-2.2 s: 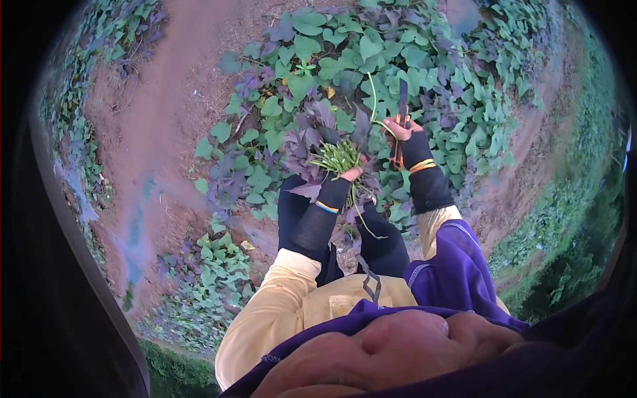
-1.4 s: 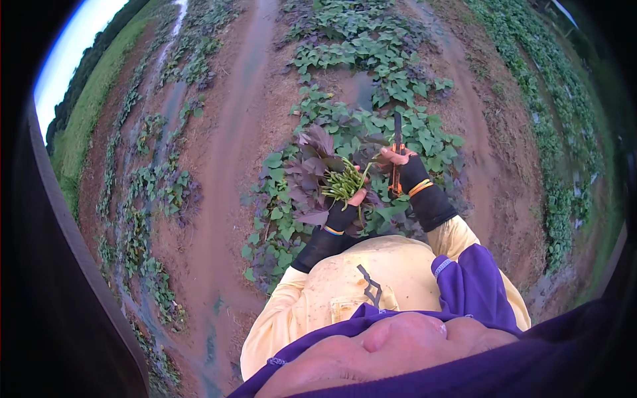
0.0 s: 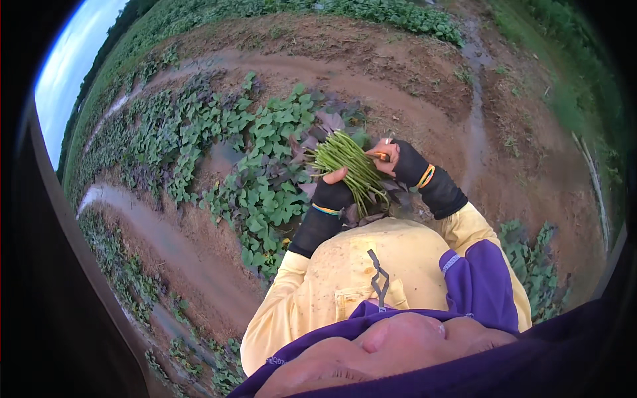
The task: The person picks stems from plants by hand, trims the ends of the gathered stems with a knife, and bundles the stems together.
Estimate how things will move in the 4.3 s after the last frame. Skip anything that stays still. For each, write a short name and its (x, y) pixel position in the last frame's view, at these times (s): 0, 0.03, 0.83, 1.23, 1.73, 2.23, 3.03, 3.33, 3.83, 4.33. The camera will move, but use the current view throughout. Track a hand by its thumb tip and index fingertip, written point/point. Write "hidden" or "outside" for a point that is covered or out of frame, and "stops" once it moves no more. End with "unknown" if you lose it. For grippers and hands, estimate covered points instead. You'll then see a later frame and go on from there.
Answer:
bunch of green stems with purple leaves: (346, 167) (354, 165) (433, 161) (441, 171) (426, 156) (486, 132) (570, 130) (598, 158) (608, 164) (615, 194)
knife with orange handle: (381, 155) (388, 154) (454, 134) (463, 163) (434, 150) (531, 167) (509, 279) hidden hidden hidden
left hand: (342, 169)/(358, 152) (349, 168)/(365, 151) (426, 149)/(439, 149) (439, 156)/(450, 164) (428, 145)/(433, 146) (486, 117)/(489, 115) (575, 120)/(575, 123) (602, 152)/(601, 155) (611, 163)/(612, 169) (617, 197)/(616, 202)
right hand: (378, 162)/(369, 155) (384, 163)/(375, 155) (445, 142)/(451, 147) (454, 162)/(456, 173) (429, 146)/(431, 158) (522, 164)/(527, 164) (506, 274)/(506, 277) (593, 205)/(598, 208) (606, 172)/(602, 170) (614, 200)/(610, 201)

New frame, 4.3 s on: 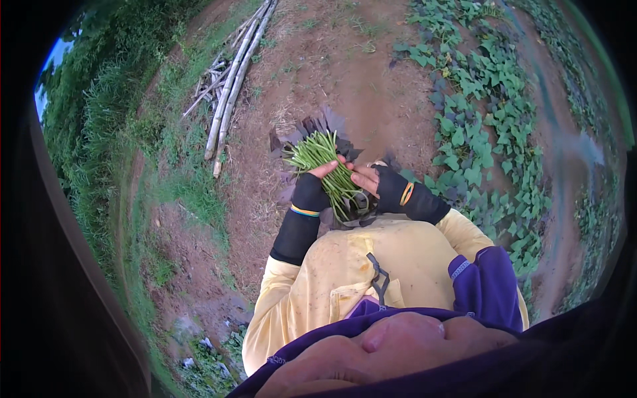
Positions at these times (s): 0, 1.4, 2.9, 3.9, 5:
bunch of green stems with purple leaves: (326, 169) outside outside outside outside
left hand: (334, 166)/(340, 153) outside outside outside outside
right hand: (355, 182)/(355, 177) outside outside outside outside

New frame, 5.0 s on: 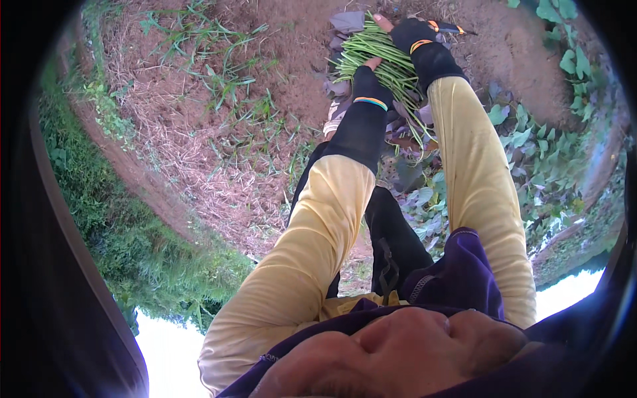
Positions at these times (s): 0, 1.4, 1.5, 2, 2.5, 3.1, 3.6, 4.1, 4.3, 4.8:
bunch of green stems with purple leaves: (376, 66) hidden hidden hidden hidden (412, 355) (437, 344) (426, 344) (431, 341) (437, 334)
knife with orange handle: (448, 28) hidden hidden hidden hidden hidden hidden (379, 337) hidden hidden
bunch of green stems with dark leaves: (383, 42) outside outside (398, 395) (399, 371) (380, 356) (381, 346) (375, 336) (384, 334) (400, 335)
right hand: (372, 21)/(399, 22) outside outside (384, 397)/(402, 396) (394, 374)/(401, 375) (380, 361)/(376, 366) (381, 351)/(376, 356) (378, 340)/(371, 345) (384, 340)/(378, 344) (401, 340)/(396, 344)

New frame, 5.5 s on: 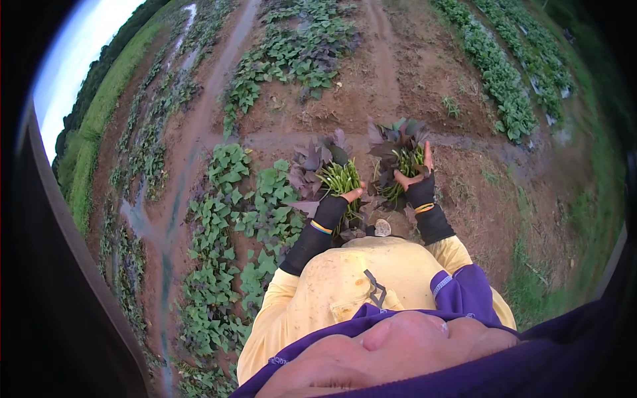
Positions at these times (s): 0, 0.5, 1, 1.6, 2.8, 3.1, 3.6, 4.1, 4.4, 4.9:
bunch of green stems with purple leaves: (333, 179) (340, 125) (329, 103) (317, 144) (311, 145) (308, 130) (308, 129) (310, 127) (312, 131) (310, 133)
bunch of green stems with dark leaves: (402, 162) (367, 115) (353, 100) hidden hidden hidden hidden hidden hidden hidden
left hand: (358, 192)/(362, 182) (359, 129)/(363, 127) (341, 107)/(348, 107) (324, 143)/(318, 141) (331, 139)/(330, 137) (335, 138)/(333, 129) (332, 141)/(323, 128) (323, 138)/(326, 124) (285, 118)/(281, 107) (327, 152)/(316, 140)
right hand: (399, 172)/(430, 142) (362, 126)/(385, 99) (346, 107)/(360, 95) (328, 144)/(322, 151) (331, 144)/(310, 121) (333, 143)/(313, 122) (332, 140)/(311, 117) (332, 144)/(315, 124) (335, 145)/(322, 125) (325, 134)/(310, 121)

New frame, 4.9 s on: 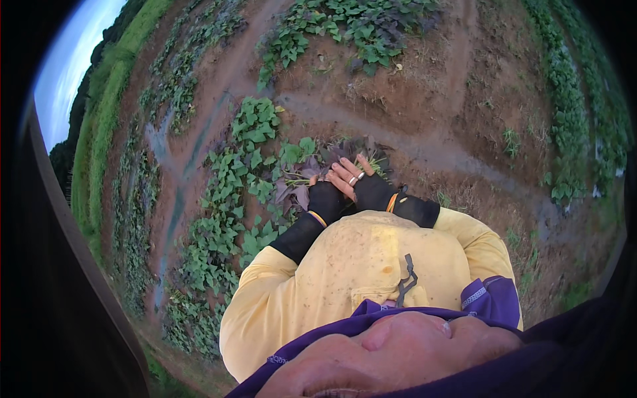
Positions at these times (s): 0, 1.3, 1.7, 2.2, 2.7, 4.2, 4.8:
bunch of green stems with purple leaves: (333, 174) (334, 196) (331, 200) (329, 202) (290, 200) (368, 166) (382, 184)
left hand: (349, 195)/(340, 176) (342, 182)/(353, 174) (341, 173)/(348, 168) (333, 178)/(340, 175) (318, 162)/(327, 162) (368, 128)/(376, 102) (390, 146)/(402, 144)
right hand: (348, 189)/(334, 170) (362, 194)/(352, 175) (366, 198)/(364, 187) (366, 196)/(367, 191) (362, 203)/(358, 197) (382, 198)/(384, 129) (399, 219)/(406, 148)

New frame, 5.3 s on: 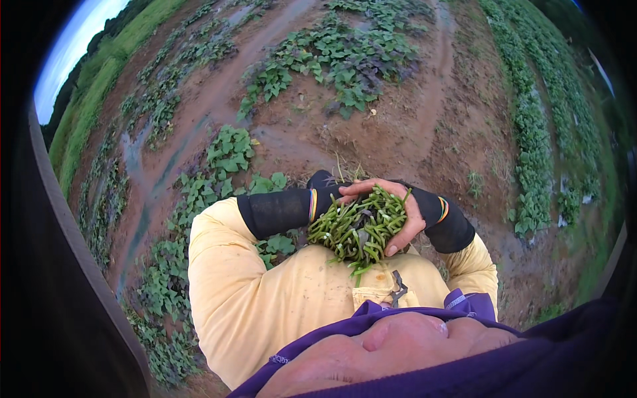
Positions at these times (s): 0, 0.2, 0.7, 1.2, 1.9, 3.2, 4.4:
bunch of green stems with purple leaves: (358, 224) (359, 231) (368, 229) (387, 205) (374, 142) (348, 229) (326, 226)
left hand: (372, 210)/(382, 208) (371, 216)/(381, 214) (327, 243)/(354, 178) (375, 250)/(370, 157) (391, 169)/(388, 116) (335, 232)/(337, 218) (332, 194)/(341, 163)
right hand: (391, 255)/(353, 199) (391, 264)/(359, 216) (401, 266)/(388, 218) (405, 212)/(390, 168) (416, 100)/(381, 101) (356, 210)/(344, 200) (356, 236)/(343, 198)

